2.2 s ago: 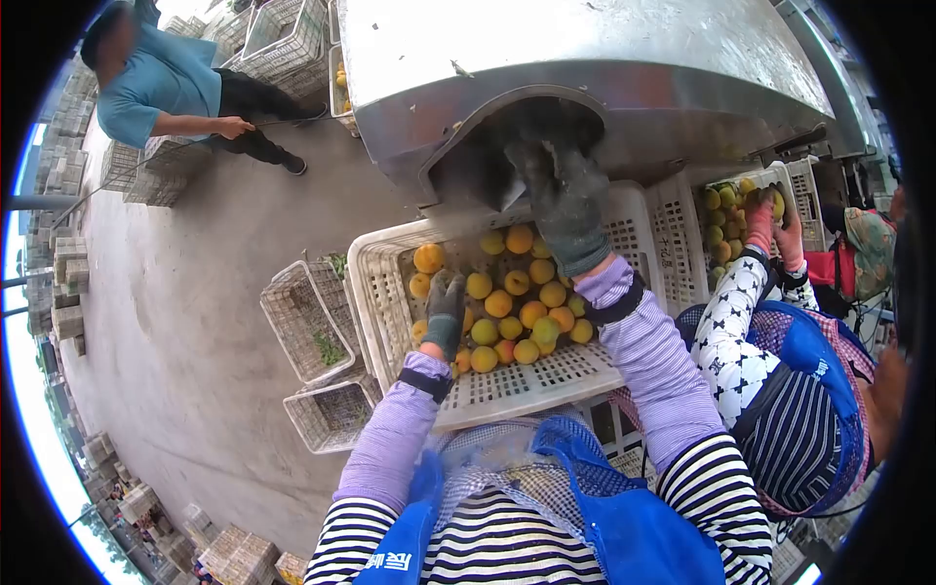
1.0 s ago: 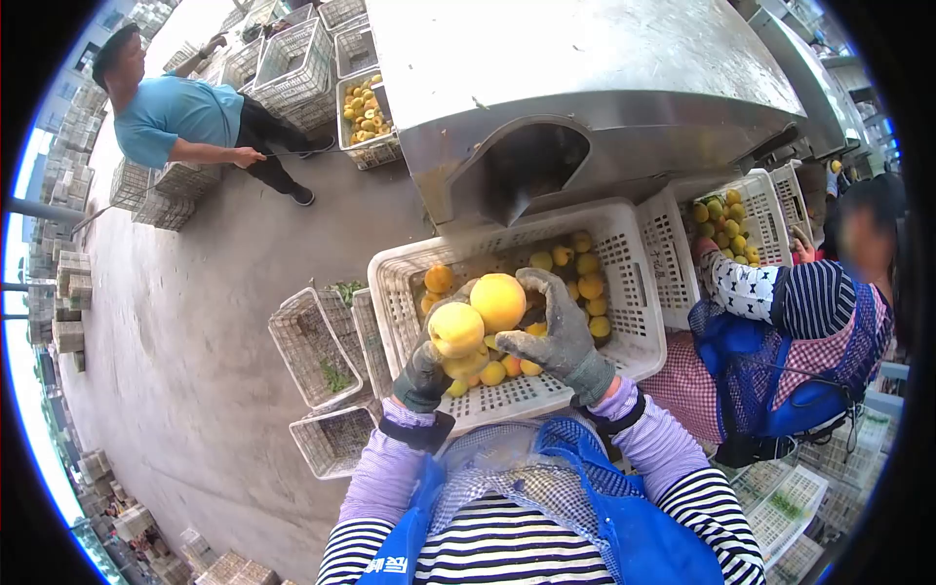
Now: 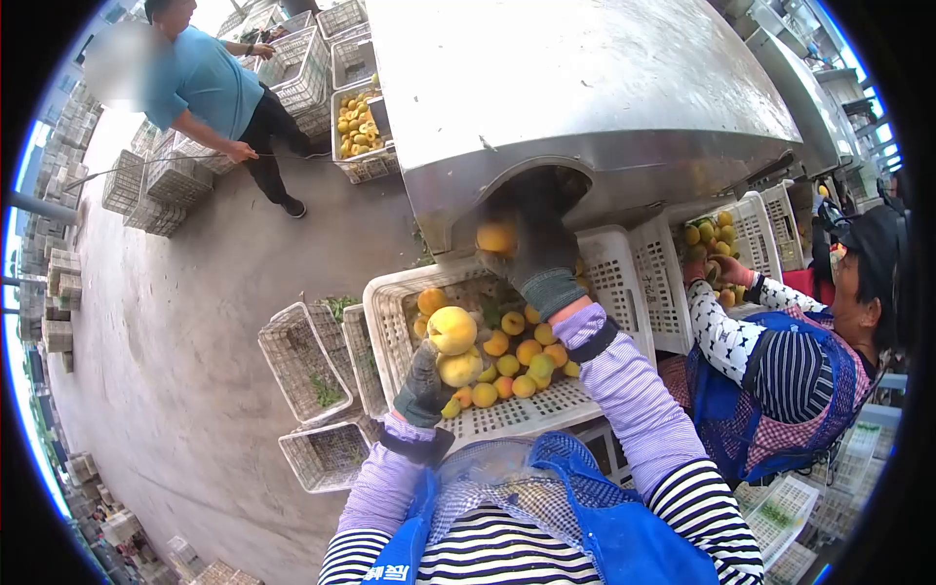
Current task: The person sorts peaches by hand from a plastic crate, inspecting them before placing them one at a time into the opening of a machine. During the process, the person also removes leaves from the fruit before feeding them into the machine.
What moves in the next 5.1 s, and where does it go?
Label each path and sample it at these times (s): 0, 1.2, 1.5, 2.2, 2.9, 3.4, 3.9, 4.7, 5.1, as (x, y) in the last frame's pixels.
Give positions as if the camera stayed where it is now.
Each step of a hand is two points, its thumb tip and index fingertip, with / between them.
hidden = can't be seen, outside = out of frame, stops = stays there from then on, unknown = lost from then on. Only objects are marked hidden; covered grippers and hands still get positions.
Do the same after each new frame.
greenish-yellow peach: (459, 366) (464, 331) (471, 328) (499, 254) hidden hidden hidden hidden hidden
yellow peach: hidden hidden hidden hidden (533, 287) (508, 377) (503, 322) hidden hidden
orange-yellow peach: hidden hidden hidden hidden (437, 302) (467, 381) (452, 392) (493, 407) (500, 329)
golden yellow peach: hidden hidden hidden hidden hidden (484, 419) (473, 429) (475, 446) (477, 412)
left hand: (428, 341)/(467, 318) (465, 330)/(462, 295) (448, 333)/(465, 300) (466, 326)/(453, 295) (455, 305)/(422, 302) (451, 382)/(484, 367) (447, 409)/(469, 379) (470, 409)/(487, 388) (454, 378)/(476, 358)
right hand: (495, 252)/(511, 213) (474, 228)/(500, 200) (475, 296)/(500, 230) (485, 277)/(521, 243) (537, 298)/(540, 278) (503, 392)/(514, 349) (492, 335)/(520, 312) (489, 437)/(509, 380) (490, 341)/(515, 310)

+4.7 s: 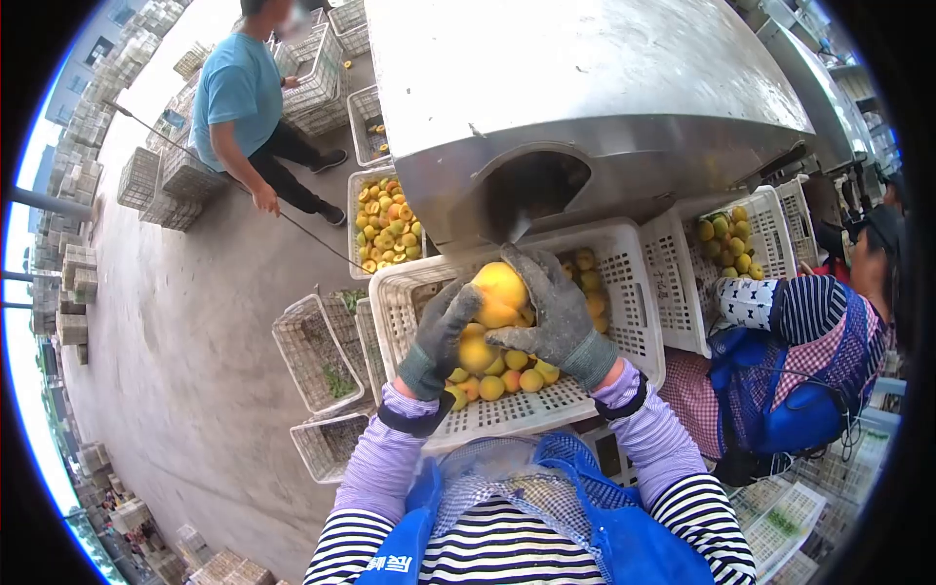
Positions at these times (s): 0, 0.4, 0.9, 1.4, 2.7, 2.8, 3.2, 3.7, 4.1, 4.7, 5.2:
orange-yellow peach: (496, 292) (503, 221) hidden hidden hidden hidden hidden hidden hidden hidden hidden
golden yellow peach: (475, 350) (480, 315) (473, 302) (509, 274) hidden hidden hidden hidden hidden hidden hidden
yellow peach: hidden hidden hidden hidden (526, 307) (530, 303) (546, 331) (514, 232) hidden hidden hidden
orange-yellow peach: hidden hidden hidden hidden hidden hidden (503, 341) (470, 314) (469, 306) (527, 278) hidden
greenish-yellow peach: hidden hidden hidden hidden hidden hidden (511, 375) (484, 355) (478, 349) (512, 333) (480, 334)
left hand: (468, 287)/(490, 281) (453, 263)/(479, 254) (473, 282)/(481, 263) (489, 249)/(509, 247) (483, 359)/(480, 339) (492, 351)/(481, 334) (514, 368)/(505, 324) (480, 337)/(469, 297) (467, 323)/(463, 285) (514, 292)/(500, 266) (472, 312)/(469, 285)
right hand: (492, 334)/(512, 253) (493, 235)/(519, 201) (490, 177)/(514, 164) (497, 304)/(511, 237) (524, 318)/(526, 292) (523, 317)/(530, 293) (539, 358)/(550, 303) (509, 245)/(534, 215) (491, 216)/(523, 180) (519, 305)/(546, 256) (493, 221)/(515, 193)

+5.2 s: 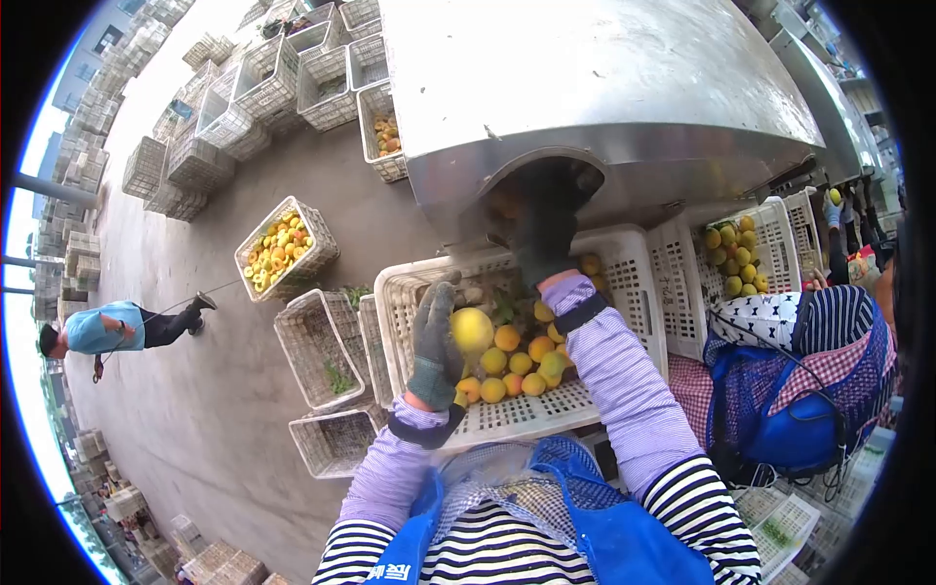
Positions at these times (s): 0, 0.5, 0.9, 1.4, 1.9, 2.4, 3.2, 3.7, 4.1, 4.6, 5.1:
greenish-yellow peach: (469, 331) (497, 302) (510, 215) hidden hidden hidden hidden hidden hidden hidden hidden
orange-yellow peach: hidden hidden hidden (549, 303) (539, 297) (532, 298) (507, 158) hidden hidden hidden hidden
orange-yellow peach: hidden hidden hidden (514, 332) (503, 324) (484, 297) (471, 275) (506, 283) (508, 225) hidden hidden
greenish-yellow peach: hidden hidden hidden hidden hidden (499, 358) (465, 343) (486, 344) (489, 348) (475, 298) (499, 301)
left hand: (462, 307)/(460, 279) (503, 317)/(491, 284) (443, 303)/(465, 287) (518, 341)/(500, 322) (514, 329)/(496, 317) (500, 307)/(479, 273) (444, 289)/(471, 271) (471, 275)/(511, 267) (463, 282)/(493, 282) (436, 260)/(463, 250) (475, 289)/(488, 268)
right hand: (488, 213)/(512, 184) (482, 332)/(518, 270) (499, 223)/(528, 188) (549, 279)/(550, 265) (536, 313)/(539, 289) (521, 329)/(553, 270) (495, 224)/(523, 185) (502, 321)/(530, 248) (494, 240)/(531, 204) (474, 296)/(498, 235) (500, 333)/(511, 255)

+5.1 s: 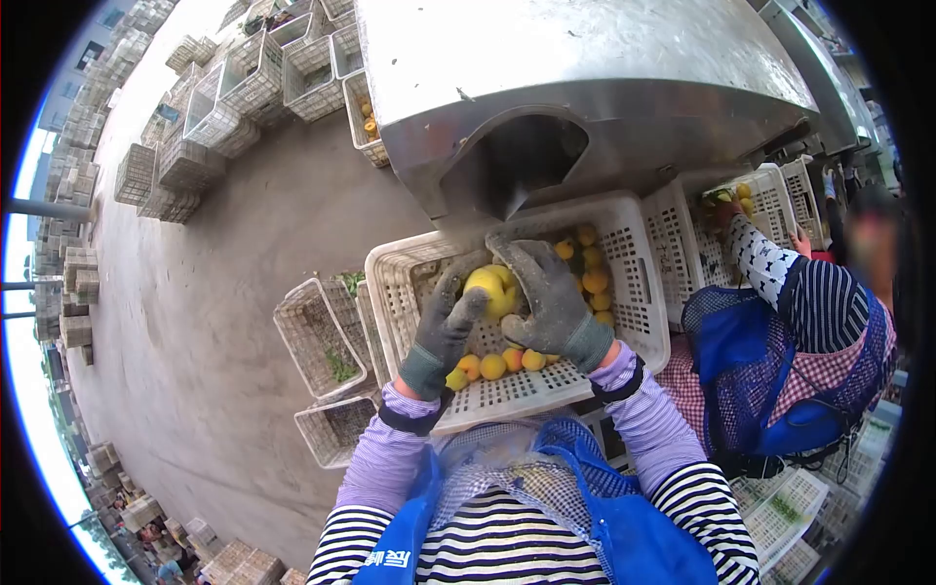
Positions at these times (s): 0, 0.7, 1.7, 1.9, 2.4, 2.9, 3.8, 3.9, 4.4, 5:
greenish-yellow peach: (491, 291) (486, 150) hidden hidden hidden hidden hidden hidden hidden hidden
golden yellow peach: hidden hidden (537, 281) (536, 276) (517, 301) (489, 188) hidden hidden hidden hidden
orange-yellow peach: hidden hidden hidden (502, 294) (469, 286) (438, 286) (473, 271) (477, 264) (487, 188) hidden
green-yellow peach: hidden hidden hidden hidden (486, 339) (453, 334) (456, 332) (456, 325) (456, 305) (483, 259)
left hand: (465, 282)/(477, 255) (424, 310)/(430, 311) (512, 310)/(481, 309) (512, 296)/(490, 291) (491, 305)/(463, 262) (434, 297)/(443, 268) (445, 281)/(459, 266) (451, 282)/(451, 255) (456, 290)/(445, 254) (458, 261)/(467, 232)
right hand: (495, 323)/(500, 243) (478, 157)/(504, 121) (539, 295)/(538, 277) (548, 293)/(535, 265) (512, 341)/(530, 265) (479, 202)/(509, 167) (452, 315)/(490, 237) (451, 298)/(493, 229) (466, 199)/(488, 168) (466, 287)/(496, 225)

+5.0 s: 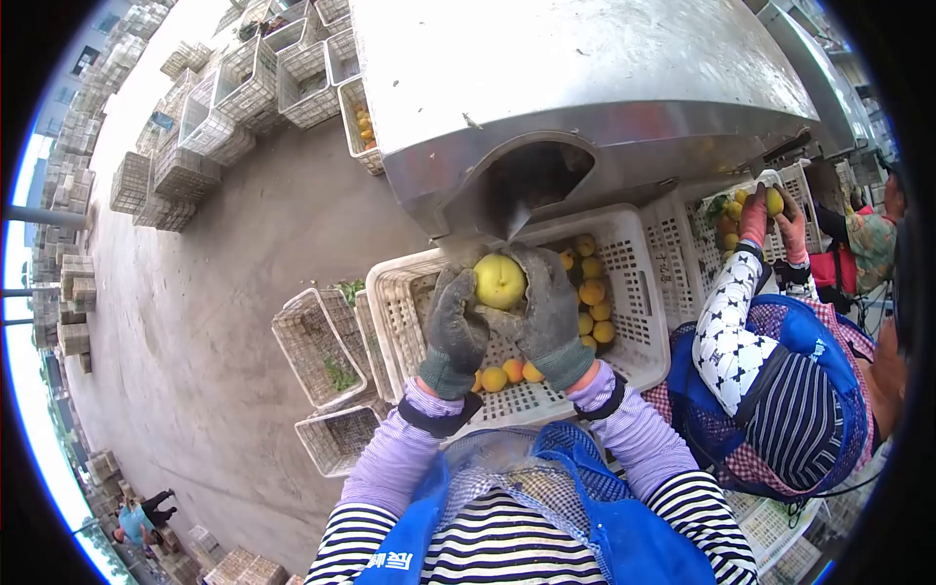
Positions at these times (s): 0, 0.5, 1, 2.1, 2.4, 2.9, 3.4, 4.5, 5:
green-yellow peach: (497, 281) (490, 196) hidden hidden hidden hidden hidden hidden hidden
orange-yellow peach: hidden hidden (515, 328) (369, 422) (335, 366) (371, 257) hidden hidden hidden
green-yellow peach: hidden hidden (525, 353) (316, 417) (267, 402) (317, 375) (423, 308) hidden hidden
yellow peach: hidden hidden hidden (339, 456) (298, 438) (342, 414) hidden (468, 272) (483, 274)
left hand: (473, 284)/(479, 253) (442, 297)/(451, 273) (526, 371)/(506, 345) (311, 447)/(335, 396) (265, 425)/(303, 397) (318, 397)/(338, 358) (448, 325)/(405, 293) (439, 268)/(462, 248) (466, 291)/(476, 265)
right hand: (481, 309)/(510, 249) (480, 200)/(497, 168) (515, 330)/(516, 311) (351, 449)/(384, 388) (330, 380)/(342, 337) (365, 258)/(373, 230) (404, 346)/(434, 278) (471, 193)/(502, 149) (469, 307)/(499, 233)

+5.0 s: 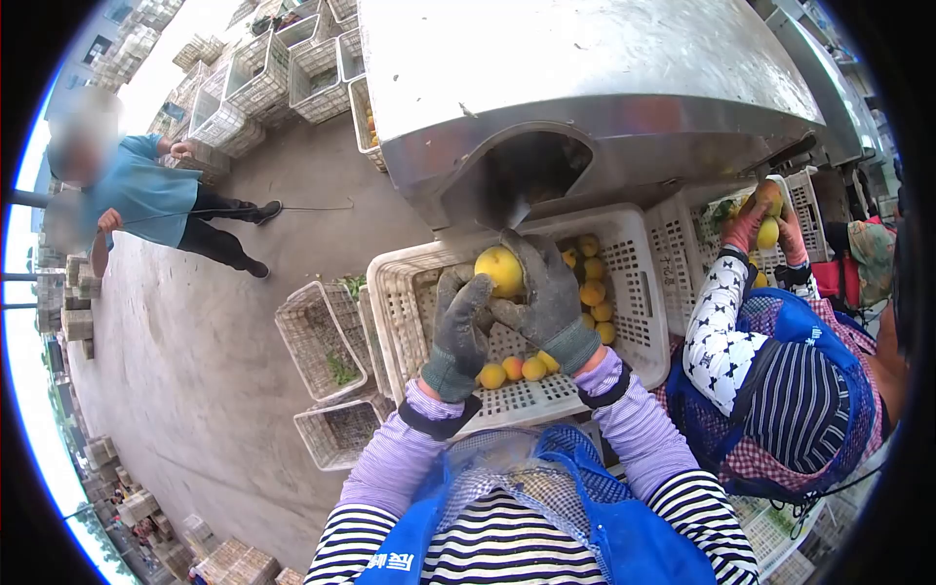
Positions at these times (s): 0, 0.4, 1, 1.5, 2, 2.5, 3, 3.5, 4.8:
yellow peach: (497, 272) (489, 208) hidden hidden hidden hidden hidden hidden hidden
orange-yellow peach: hidden hidden (561, 334) (521, 317) (504, 341) (497, 208) hidden hidden hidden
blushed orange peach: hidden hidden hidden (468, 312) (454, 335) (444, 297) (452, 289) (494, 210) hidden
pale yellow peach: hidden hidden hidden (474, 340) (463, 382) (453, 343) (453, 346) (467, 340) hidden
left hand: (481, 288)/(491, 263) (443, 280)/(446, 261) (516, 376)/(515, 355) (469, 316)/(470, 312) (442, 350)/(470, 331) (425, 309)/(448, 294) (433, 306)/(459, 290) (481, 321)/(469, 266) (440, 332)/(453, 332)
right hand: (483, 303)/(514, 233) (486, 222)/(508, 191) (537, 350)/(536, 347) (526, 335)/(521, 311) (497, 374)/(523, 305) (489, 226)/(516, 192) (471, 276)/(497, 214) (486, 222)/(507, 196) (530, 210)/(539, 194)

